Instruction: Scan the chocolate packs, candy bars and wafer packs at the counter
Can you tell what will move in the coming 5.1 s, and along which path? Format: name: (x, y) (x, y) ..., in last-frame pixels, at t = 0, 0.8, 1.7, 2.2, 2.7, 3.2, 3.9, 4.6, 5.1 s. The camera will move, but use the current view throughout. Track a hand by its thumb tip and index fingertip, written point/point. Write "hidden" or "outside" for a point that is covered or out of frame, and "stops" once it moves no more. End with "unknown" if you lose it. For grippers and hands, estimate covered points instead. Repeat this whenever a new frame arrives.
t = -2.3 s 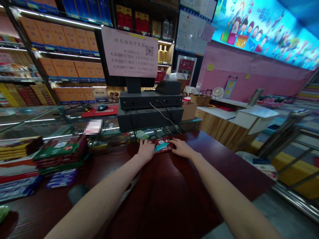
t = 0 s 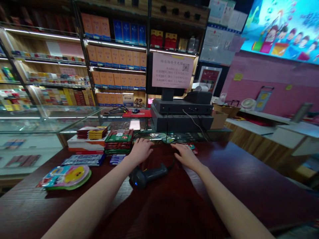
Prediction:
green and brown chocolate pack: (119, 135) (119, 135) (121, 137) (123, 137) (135, 140) (147, 144) (148, 149) stops
left hand: (152, 149)/(154, 146) (127, 142)/(129, 135) (118, 144)/(112, 134) (118, 145)/(115, 135) (122, 146)/(126, 140) (135, 147)/(139, 143) (137, 145)/(134, 138) (137, 147)/(141, 141) (142, 158)/(140, 138)
right hand: (176, 154)/(171, 145) (152, 149)/(145, 141) (133, 146)/(128, 134) (132, 147)/(130, 136) (147, 144)/(142, 140) (161, 148)/(155, 145) (159, 147)/(159, 150) (159, 145)/(159, 146) (159, 143)/(160, 144)

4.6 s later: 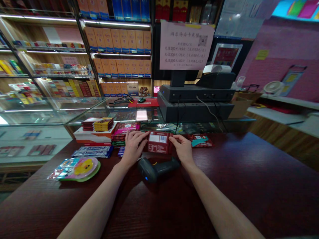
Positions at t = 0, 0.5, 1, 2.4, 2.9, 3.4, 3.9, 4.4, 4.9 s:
green and brown chocolate pack: (159, 143) (158, 141) (157, 142) (147, 141) (142, 139) stops
black handheld barcode scanner: (156, 169) (156, 169) (156, 169) (156, 169) (156, 169) (155, 170) (158, 159) (166, 151) (166, 152)
left hand: (146, 140)/(149, 133) (151, 151)/(149, 130) (148, 150)/(148, 128) (142, 149)/(143, 130) (137, 147)/(137, 128) stops
right hand: (170, 137)/(169, 138) (170, 135)/(170, 136) (168, 136)/(168, 136) (167, 140)/(167, 132) (165, 174)/(158, 152) (160, 179)/(153, 163) (164, 167)/(159, 153) (170, 161)/(165, 148) (171, 162)/(166, 150)

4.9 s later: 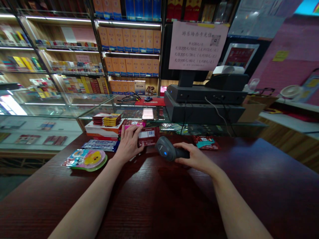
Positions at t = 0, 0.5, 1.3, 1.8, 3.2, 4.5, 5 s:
green and brown chocolate pack: (147, 137) (147, 137) (147, 136) (151, 137) (158, 140) (161, 136) (162, 133)
black handheld barcode scanner: (170, 151) (169, 154) (161, 166) stops
left hand: (142, 143)/(143, 126) (142, 143)/(143, 126) (142, 143)/(142, 126) (144, 143)/(147, 126) (151, 146)/(152, 126) (144, 138)/(147, 136) (144, 138)/(151, 134)
right hand: (176, 161)/(171, 148) (173, 164)/(168, 150) (168, 176)/(161, 160) (170, 148)/(167, 142) (168, 141)/(170, 142) (177, 140)/(172, 137) (181, 140)/(173, 134)

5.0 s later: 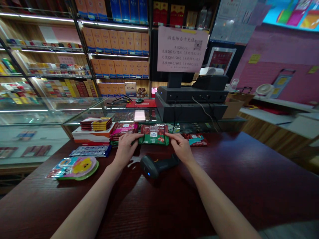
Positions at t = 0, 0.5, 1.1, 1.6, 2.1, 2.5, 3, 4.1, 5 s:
green and brown chocolate pack: (154, 134) (165, 133) (191, 132) (196, 136) (198, 137) (198, 138) (198, 138) (195, 139) (195, 139)
left hand: (136, 140)/(143, 136) (149, 144)/(154, 133) (177, 143)/(183, 134) (188, 148)/(189, 138) (191, 150)/(191, 140) (191, 150)/(191, 141) (190, 151)/(189, 139) (164, 140)/(166, 139) (129, 133)/(132, 133)
right hand: (172, 139)/(165, 134) (173, 145)/(173, 131) (198, 144)/(197, 133) (204, 144)/(201, 134) (206, 144)/(202, 134) (206, 145)/(202, 135) (205, 146)/(202, 136) (193, 145)/(186, 137) (159, 144)/(153, 136)

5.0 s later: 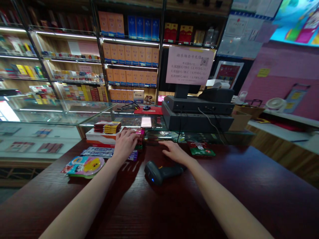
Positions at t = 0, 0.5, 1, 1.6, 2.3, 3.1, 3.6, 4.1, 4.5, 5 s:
pink and brown chocolate pack: (137, 132) (137, 132) (133, 134) (136, 135) (140, 137) (148, 137) (160, 139) (166, 137) (164, 139) (163, 142)
left hand: (137, 138)/(139, 137) (128, 138)/(127, 133) (128, 139)/(124, 130) (132, 142)/(128, 136) (135, 144)/(133, 138) (140, 148)/(140, 135) (145, 150)/(151, 138) (150, 150)/(154, 139) (148, 149)/(153, 138) (146, 148)/(152, 140)
right hand: (164, 151)/(158, 142) (151, 147)/(145, 138) (144, 144)/(142, 132) (147, 138)/(146, 135) (148, 142)/(149, 137) (157, 147)/(156, 137) (172, 152)/(168, 140) (181, 148)/(176, 137) (179, 149)/(174, 139) (177, 150)/(172, 143)

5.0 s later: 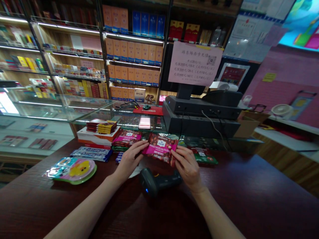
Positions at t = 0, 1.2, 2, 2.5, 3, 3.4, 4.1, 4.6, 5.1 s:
pink and brown chocolate pack: (161, 147) (158, 154) (155, 152) (153, 154) (151, 153) (147, 150) (141, 147) stops
black handheld barcode scanner: (158, 183) (158, 183) (158, 183) (158, 183) (158, 183) (158, 183) (156, 183) (156, 181) (164, 167)
left hand: (142, 152)/(149, 144) (145, 147)/(143, 140) (147, 161)/(147, 135) (147, 160)/(148, 137) (144, 159)/(147, 139) (140, 157)/(143, 137) (136, 154)/(135, 135) stops
right hand: (177, 158)/(171, 150) (170, 153)/(170, 157) (167, 150)/(166, 153) (164, 152)/(163, 154) (164, 152)/(162, 153) (165, 154)/(164, 146) (165, 195)/(158, 164) (163, 190)/(155, 174) (170, 179)/(164, 160)

